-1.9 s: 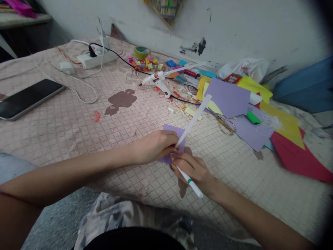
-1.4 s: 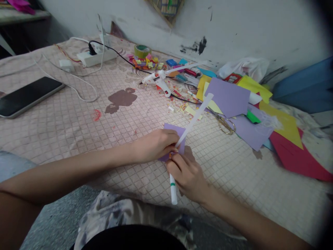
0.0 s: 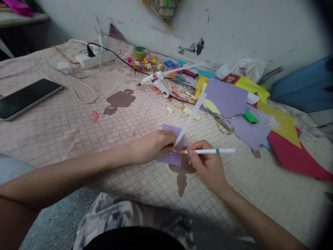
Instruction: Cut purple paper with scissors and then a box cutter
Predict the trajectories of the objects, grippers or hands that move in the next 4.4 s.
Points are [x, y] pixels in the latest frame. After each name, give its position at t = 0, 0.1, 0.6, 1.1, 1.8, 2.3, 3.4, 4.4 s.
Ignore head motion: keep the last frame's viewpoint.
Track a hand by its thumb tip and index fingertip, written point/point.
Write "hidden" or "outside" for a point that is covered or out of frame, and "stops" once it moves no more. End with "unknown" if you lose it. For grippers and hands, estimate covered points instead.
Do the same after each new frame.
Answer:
translucent hot glue stick: [190, 119] [189, 120] [186, 120] [185, 121] [166, 108] [172, 121] [155, 114] [157, 116]
white marker with green band: [208, 151] [206, 147] [199, 145] [201, 145] [200, 144] [199, 144] [192, 139] [190, 151]
left hand: [176, 149]/[174, 154] [176, 149]/[174, 154] [176, 150]/[173, 153] [177, 150]/[173, 153] [171, 146]/[170, 148] [175, 154]/[175, 156] [167, 132]/[163, 135] [170, 139]/[166, 140]
right hand: [189, 151]/[189, 154] [188, 148]/[189, 152] [184, 147]/[185, 151] [186, 145]/[187, 149] [185, 144]/[186, 148] [185, 144]/[186, 148] [184, 134]/[178, 130] [180, 143]/[172, 146]

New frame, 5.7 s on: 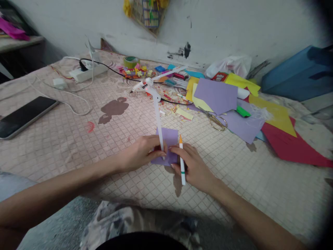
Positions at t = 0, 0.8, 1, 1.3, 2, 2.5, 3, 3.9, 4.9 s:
translucent hot glue stick: [158, 121] [170, 129] [175, 132] [162, 126] [170, 130] [168, 130] [170, 130] [171, 127] [164, 131]
white marker with green band: [182, 161] [182, 162] [185, 159] [182, 161] [182, 160] [186, 158] [182, 159] [182, 159] [194, 143]
right hand: [173, 164]/[169, 152] [173, 163]/[169, 152] [178, 158]/[172, 150] [172, 165]/[170, 151] [172, 165]/[170, 152] [176, 160]/[173, 147] [171, 166]/[169, 151] [171, 165]/[170, 151] [178, 148]/[176, 149]

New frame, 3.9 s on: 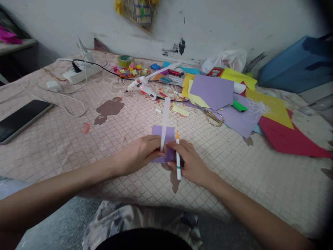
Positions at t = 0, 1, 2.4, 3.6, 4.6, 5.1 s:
translucent hot glue stick: [165, 125] [159, 129] [170, 129] [169, 126] stops
white marker with green band: [178, 156] [189, 140] [173, 133] [181, 143] [184, 161] [182, 168]
right hand: [168, 163]/[166, 148] [173, 145]/[172, 146] [163, 145]/[165, 147] [168, 150]/[170, 154] [169, 160]/[171, 164] [167, 165]/[169, 169]

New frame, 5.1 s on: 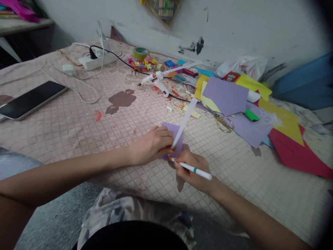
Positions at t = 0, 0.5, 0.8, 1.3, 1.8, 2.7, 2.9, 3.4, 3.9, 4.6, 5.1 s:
translucent hot glue stick: [184, 124] [183, 123] [183, 124] [189, 125] [192, 128] [189, 126] [189, 127] [187, 126] [173, 123] [147, 90] [145, 89]
white marker with green band: [191, 168] [185, 178] [197, 144] [188, 137] [180, 130] [176, 130] [174, 130] [202, 130] [195, 143] [217, 132] [213, 125]
left hand: [176, 152]/[173, 153] [175, 151]/[171, 153] [177, 153]/[174, 152] [174, 151]/[173, 153] [173, 153]/[175, 152] [171, 153]/[174, 152] [171, 153]/[175, 151] [171, 152]/[168, 153] [172, 151]/[169, 152] [165, 112]/[164, 113] [167, 109]/[162, 114]
right hand: [176, 163]/[177, 167] [174, 168]/[174, 170] [184, 146]/[186, 151] [173, 140]/[177, 141] [170, 143]/[174, 141] [168, 145]/[170, 145] [167, 145]/[170, 146] [188, 128]/[183, 130] [186, 137]/[180, 132] [210, 122]/[203, 116] [208, 117]/[196, 116]

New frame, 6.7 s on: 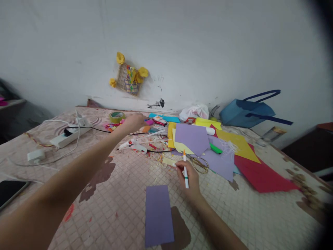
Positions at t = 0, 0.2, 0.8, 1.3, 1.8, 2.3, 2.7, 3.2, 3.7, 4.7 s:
white marker with green band: [185, 170] [186, 172] [185, 193] [184, 195] [181, 191] [181, 193] [168, 164] [159, 155] stops
small clear marker cap: hidden hidden [161, 179] [155, 179] [160, 182] [163, 182] [157, 157] hidden hidden hidden
left hand: [152, 119]/[150, 116] [156, 153]/[158, 149] [159, 185]/[159, 185] [156, 184]/[157, 182] [158, 189]/[157, 185] [161, 187]/[159, 187] [150, 176]/[150, 166] [148, 180]/[149, 178] [151, 188]/[150, 187] [151, 190]/[150, 188]
right hand: [178, 169]/[176, 167] [175, 172]/[174, 169] [176, 181]/[171, 175] [178, 181]/[176, 189] [177, 176]/[172, 186] [174, 176]/[172, 186] [178, 160]/[179, 161] [186, 158]/[184, 157] [197, 165]/[200, 164] [192, 166]/[191, 167]

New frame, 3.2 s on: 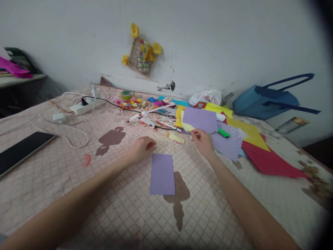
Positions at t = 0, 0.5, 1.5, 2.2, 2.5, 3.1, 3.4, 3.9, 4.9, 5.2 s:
green box cutter: [224, 133] [224, 133] [224, 133] [224, 133] [224, 133] [224, 133] [221, 132] [239, 133] [194, 147] [199, 144]
left hand: [154, 147]/[155, 147] [157, 154]/[155, 154] [157, 156]/[155, 154] [163, 156]/[157, 155] [161, 153]/[155, 153] [158, 152]/[155, 151] [158, 152]/[155, 152] stops
right hand: [192, 133]/[191, 134] [202, 143]/[205, 143] [197, 140]/[196, 142] [172, 153]/[172, 154] [177, 149]/[177, 151] [198, 136]/[197, 138] [218, 128]/[220, 125] [232, 134]/[231, 135] [194, 149]/[191, 149] [198, 148]/[194, 144]

